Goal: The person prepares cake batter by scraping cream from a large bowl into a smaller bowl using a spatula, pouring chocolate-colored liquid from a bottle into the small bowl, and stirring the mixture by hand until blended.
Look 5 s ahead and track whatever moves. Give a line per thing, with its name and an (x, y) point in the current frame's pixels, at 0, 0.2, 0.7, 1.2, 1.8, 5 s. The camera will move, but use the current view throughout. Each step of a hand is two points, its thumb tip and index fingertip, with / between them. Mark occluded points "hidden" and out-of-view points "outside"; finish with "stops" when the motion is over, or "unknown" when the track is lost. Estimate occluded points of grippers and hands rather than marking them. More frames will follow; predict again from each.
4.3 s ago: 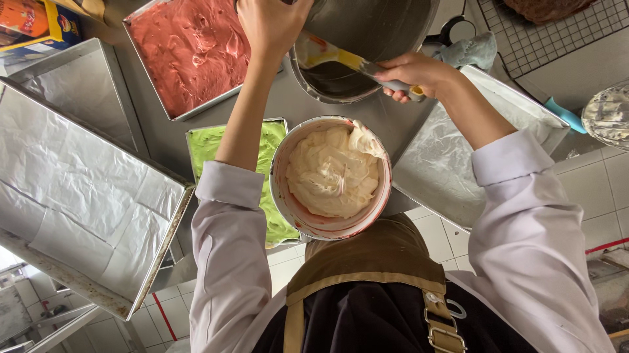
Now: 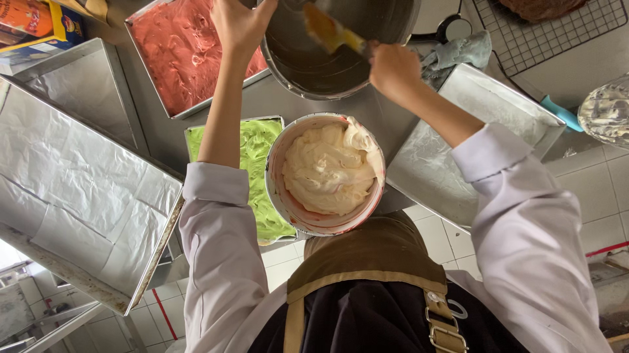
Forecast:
large steel mixing bowl: hidden (333, 34) (320, 30) (322, 30) (324, 26) outside
yellow spatula with grey handle: (356, 43) (319, 50) (337, 33) (311, 52) (305, 53) (493, 103)
right hand: (375, 63)/(376, 55) (340, 68)/(337, 58) (359, 51)/(350, 47) (343, 68)/(332, 66) (326, 70)/(319, 70) (527, 157)/(529, 132)

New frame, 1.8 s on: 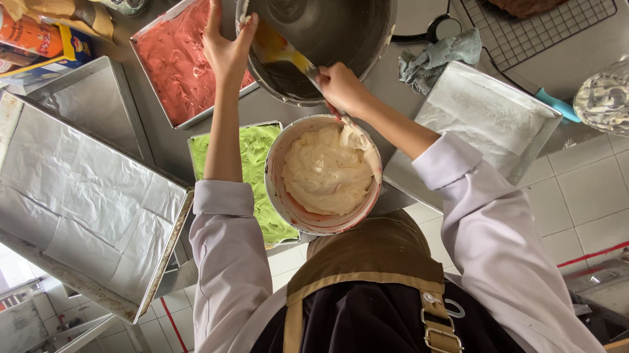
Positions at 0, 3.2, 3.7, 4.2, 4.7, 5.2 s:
large steel mixing bowl: (316, 37) outside stops
yellow spatula with grey handle: (301, 64) (487, 103) (389, 120) (369, 161) (438, 175) (438, 175)
right hand: (321, 79)/(314, 79) (522, 152)/(522, 128) (440, 160)/(429, 137) (363, 179)/(365, 158) (392, 175)/(400, 164) (341, 201)/(349, 191)

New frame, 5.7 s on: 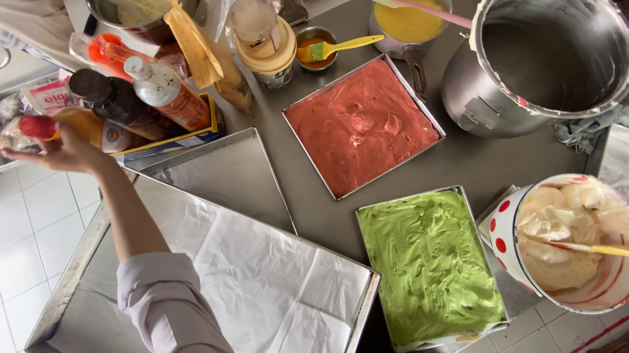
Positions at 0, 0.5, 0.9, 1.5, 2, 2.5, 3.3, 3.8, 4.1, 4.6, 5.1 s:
orange bottle with label: (88, 130) (44, 212) outside outside outside outside outside outside outside outside outside
red bottle cap: (37, 126) (172, 245) outside outside outside outside outside outside outside outside outside
left hand: (57, 120)/outside outside outside outside outside outside outside/(584, 337) outside/(565, 339) outside/(552, 342) outside outside
right hand: (554, 289)/(561, 275) (612, 314)/(628, 294) outside outside outside outside outside outside outside outside outside

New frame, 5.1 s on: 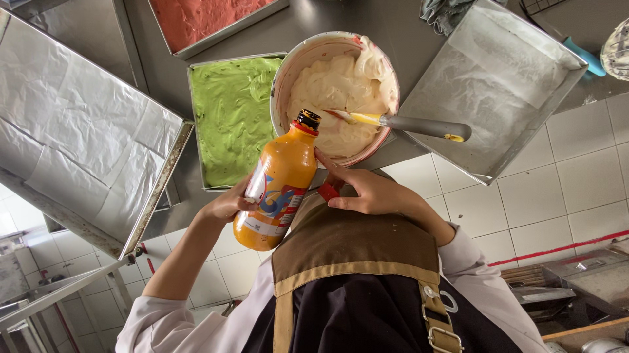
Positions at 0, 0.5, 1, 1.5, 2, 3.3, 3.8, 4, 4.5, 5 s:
orange bottle with label: (279, 184) (275, 190) (273, 192) (272, 194) (273, 180) (280, 178) (283, 175) (281, 174) (272, 168) (279, 179)
red bottle cap: (329, 191) (327, 193) (327, 193) (325, 192) (319, 184) outside outside outside outside (471, 42)
left hand: (255, 210)/(272, 165) (252, 209)/(270, 174) (249, 208)/(271, 180) (249, 203)/(271, 190) (250, 202)/(264, 175) (260, 193)/(274, 170) (264, 193)/(276, 169) (262, 196)/(276, 165) (250, 204)/(267, 155) (250, 199)/(275, 176)
right hand: (332, 206)/(317, 149) (329, 208)/(314, 151) (327, 208)/(313, 151) (327, 207)/(312, 151) (322, 197)/(311, 136) outside unknown

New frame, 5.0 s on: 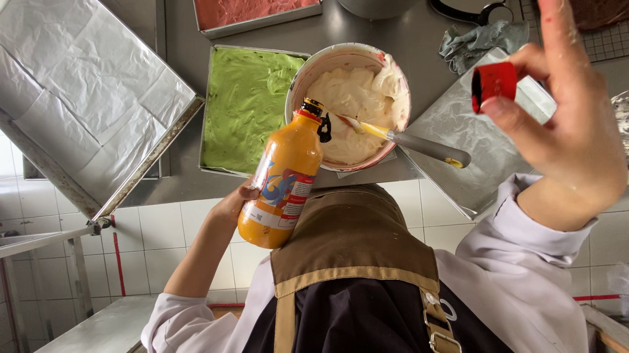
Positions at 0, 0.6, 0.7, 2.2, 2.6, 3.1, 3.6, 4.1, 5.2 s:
orange bottle with label: (283, 179) (285, 190) (286, 190) (286, 179) (291, 190) (281, 178) (286, 183) (287, 187) (290, 181)
red bottle cap: (494, 86) (491, 113) (493, 114) (500, 110) (504, 107) (501, 105) (504, 104) (500, 104) (508, 104)
left hand: (253, 191)/(279, 176) (260, 200)/(282, 191) (261, 200)/(281, 194) (260, 187)/(276, 188) (263, 199)/(285, 196) (258, 190)/(276, 172) (257, 193)/(280, 188) (260, 194)/(281, 197) (263, 190)/(283, 186)
right hand: (484, 103)/outside (481, 135)/(550, 30) (483, 133)/(553, 33) (489, 130)/(560, 30) (496, 123)/(564, 26) (492, 124)/(560, 29) (495, 121)/(563, 30) (492, 120)/(558, 30) (497, 120)/(568, 30)

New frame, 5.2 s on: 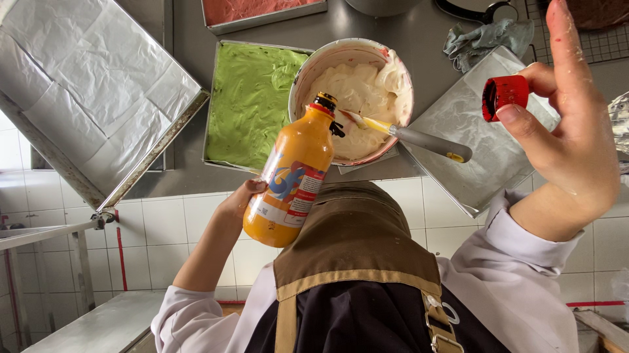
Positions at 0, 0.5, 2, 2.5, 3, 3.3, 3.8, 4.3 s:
orange bottle with label: (291, 176) (301, 161) (327, 181) (326, 185) (328, 183) (336, 190) (319, 179) (151, 134)
red bottle cap: (505, 97) (492, 105) (357, 138) (358, 146) (358, 141) (358, 158) (323, 130) (63, 87)
left hand: (263, 185)/(284, 182) (283, 196)/(290, 135) (309, 217)/(317, 140) (310, 220)/(317, 145) (315, 220)/(321, 143) (317, 228)/(331, 150) (306, 223)/(311, 151) (187, 165)/(130, 133)
right hand: (495, 113)/(563, 25) (482, 123)/(530, 36) (360, 159)/(364, 125) (355, 169)/(351, 134) (350, 161)/(358, 126) (361, 157)/(348, 142) (374, 151)/(359, 90) (516, 67)/(538, 47)

